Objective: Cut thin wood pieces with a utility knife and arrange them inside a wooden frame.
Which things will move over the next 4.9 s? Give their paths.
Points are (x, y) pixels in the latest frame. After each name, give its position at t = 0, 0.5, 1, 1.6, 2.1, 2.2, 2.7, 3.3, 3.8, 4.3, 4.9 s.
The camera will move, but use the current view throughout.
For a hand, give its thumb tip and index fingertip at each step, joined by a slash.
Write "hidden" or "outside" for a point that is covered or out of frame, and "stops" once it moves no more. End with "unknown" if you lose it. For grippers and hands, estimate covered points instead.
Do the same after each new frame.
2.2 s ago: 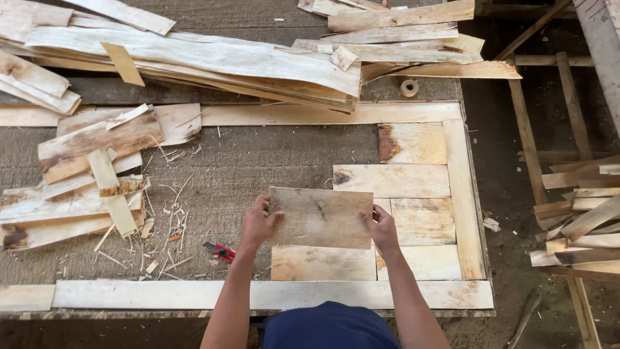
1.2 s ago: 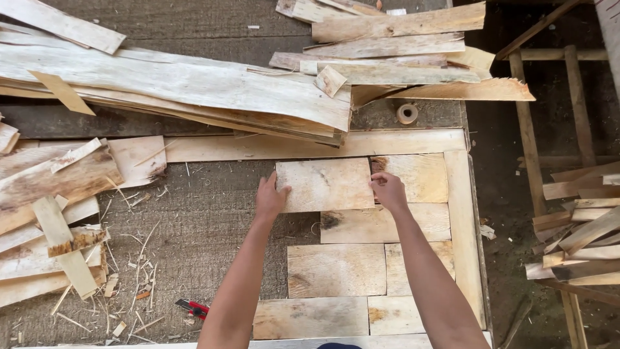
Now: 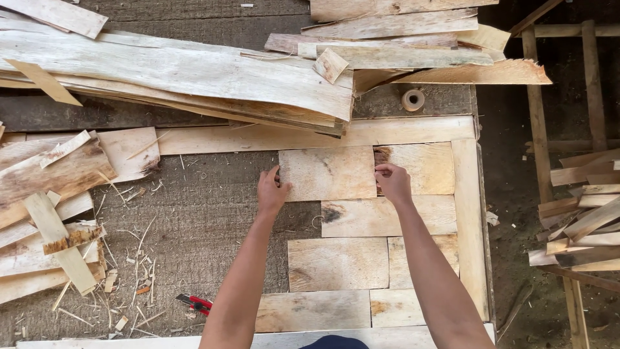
rectangular wood veneer piece: (327, 174) (324, 178) (305, 194) (296, 266) (250, 281) (237, 280) (155, 273) (126, 281) (124, 298) (146, 291) (162, 289)
red utility knife: (200, 304) (200, 304) (200, 304) (200, 304) (200, 304) (200, 304) (210, 312) (203, 306) (217, 305) (166, 336) (185, 317)
left hand: (289, 184)/(277, 168) (289, 196)/(276, 182) (285, 253)/(279, 240) (276, 308)/(268, 278) (235, 317)/(225, 299) (221, 317)/(213, 299) (144, 310)/(140, 295) (106, 314)/(99, 297) (91, 311)/(98, 292) (102, 285)/(116, 281) (135, 275)/(145, 270)
right hand: (377, 177)/(375, 169) (374, 181)/(377, 172) (366, 204)/(362, 193) (324, 271)/(320, 258) (279, 286)/(282, 270) (268, 287)/(271, 274) (215, 310)/(227, 302) (208, 308)/(222, 306) (217, 294)/(218, 297) (152, 321)/(170, 302) (180, 298)/(194, 291)

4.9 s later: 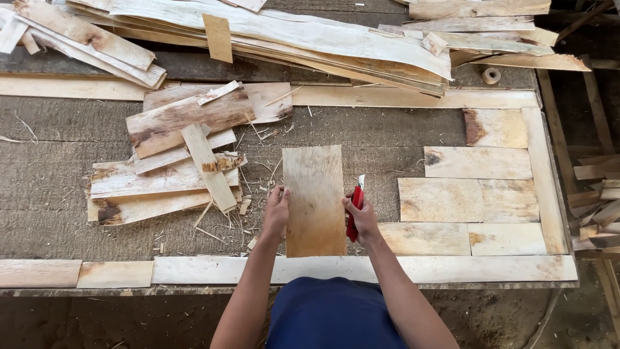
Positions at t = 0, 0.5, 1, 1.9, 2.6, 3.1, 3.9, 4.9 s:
rectangular wood veneer piece: (314, 201) (311, 204) (303, 205) stops
red utility knife: (355, 208) (351, 213) (361, 220) (330, 184) (316, 170) (315, 168) (313, 167) (319, 181)
left hand: (284, 193)/(290, 190) (293, 201)/(283, 187) (292, 211)/(286, 195) (314, 199)/(309, 175) stops
right hand: (343, 199)/(348, 197) (334, 208)/(342, 205) (354, 212)/(351, 214) (323, 183)/(326, 185) (310, 174)/(318, 177) (309, 173)/(318, 176) (304, 175)/(314, 179) (310, 186)/(317, 191)

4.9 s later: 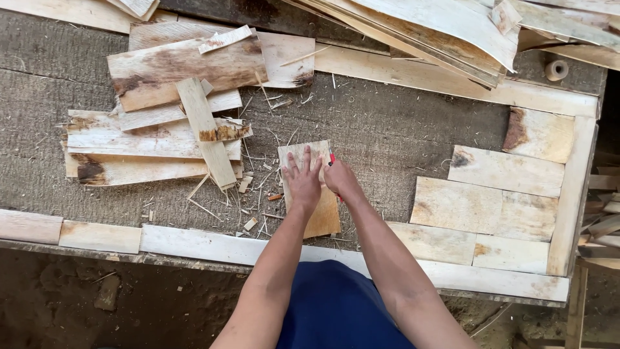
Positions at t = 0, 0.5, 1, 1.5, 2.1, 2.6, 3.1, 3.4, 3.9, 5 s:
red utility knife: (334, 170) (334, 171) (334, 177) (335, 183) (336, 187) (336, 184) (337, 190) (338, 194) (339, 203) (341, 212)
left hand: (322, 185)/(320, 161) (319, 184)/(321, 160) (320, 184)/(321, 159) (322, 184)/(321, 159) (322, 185)/(323, 162) (319, 197)/(325, 171) (322, 196)/(324, 169) (323, 196)/(324, 169) (324, 196)/(324, 168) (330, 208)/(330, 184)
right hand: (323, 172)/(329, 177) (324, 176)/(330, 179) (323, 181)/(330, 185) (327, 189)/(336, 191) (330, 193)/(337, 198) (328, 192)/(336, 189) (326, 197)/(338, 194) (331, 203)/(339, 200) (333, 210)/(343, 206) (335, 219)/(344, 217)

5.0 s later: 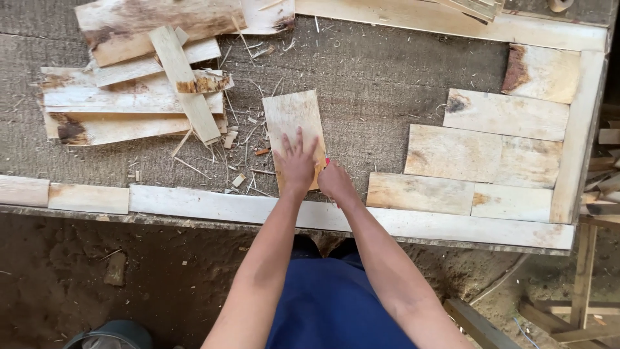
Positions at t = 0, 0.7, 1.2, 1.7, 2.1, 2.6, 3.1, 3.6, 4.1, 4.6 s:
rectangular wood veneer piece: (296, 142) (295, 141) (295, 140) (295, 139) (297, 138) (298, 140) (290, 141) (301, 130) (316, 124) (330, 137)
red utility knife: (328, 165) (330, 175) (332, 183) (335, 194) (338, 204) (346, 215) (355, 187) (343, 208) stops
thin wood sliver: hidden hidden hidden hidden hidden hidden hidden hidden (350, 127) (365, 141)
left hand: (318, 163)/(316, 138) (316, 160)/(315, 135) (317, 161)/(316, 135) (317, 160)/(316, 135) (317, 160)/(317, 136) (317, 161)/(307, 136) (276, 143)/(271, 139) (276, 135)/(273, 126) (289, 128)/(288, 117) (299, 135)/(298, 125)
right hand: (322, 172)/(332, 171) (324, 177)/(332, 175) (324, 185)/(334, 183) (325, 192)/(334, 190) (326, 201)/(336, 199) (329, 207)/(338, 205) (341, 182)/(349, 171) (336, 162)/(335, 160) (350, 165)/(349, 163) (375, 124)/(375, 120)

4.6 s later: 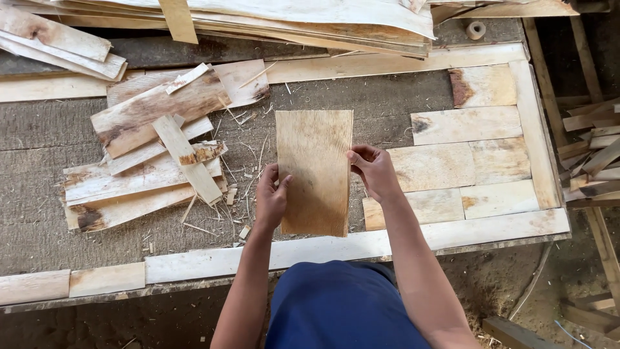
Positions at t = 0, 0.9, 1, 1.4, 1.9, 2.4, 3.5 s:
rectangular wood veneer piece: (314, 173) (265, 179) (265, 184) (275, 186) (289, 177) (275, 171) (286, 174)
red utility knife: (325, 217) (325, 217) (325, 217) (325, 217) (325, 217) (327, 209) (322, 186)
thin wood sliver: (350, 173) (351, 171) (368, 136) (269, 155) (122, 183) stops
left hand: (287, 177)/(285, 169) (246, 182)/(241, 178) (247, 187)/(242, 183) (254, 191)/(237, 176) (264, 180)/(266, 173) (263, 172)/(249, 164) (290, 196)/(266, 189)
right hand: (349, 153)/(349, 151) (355, 151)/(358, 153) (359, 135)/(359, 139) (304, 163)/(312, 158) (312, 165)/(306, 170) (322, 218)/(333, 205) (318, 197)/(322, 196)

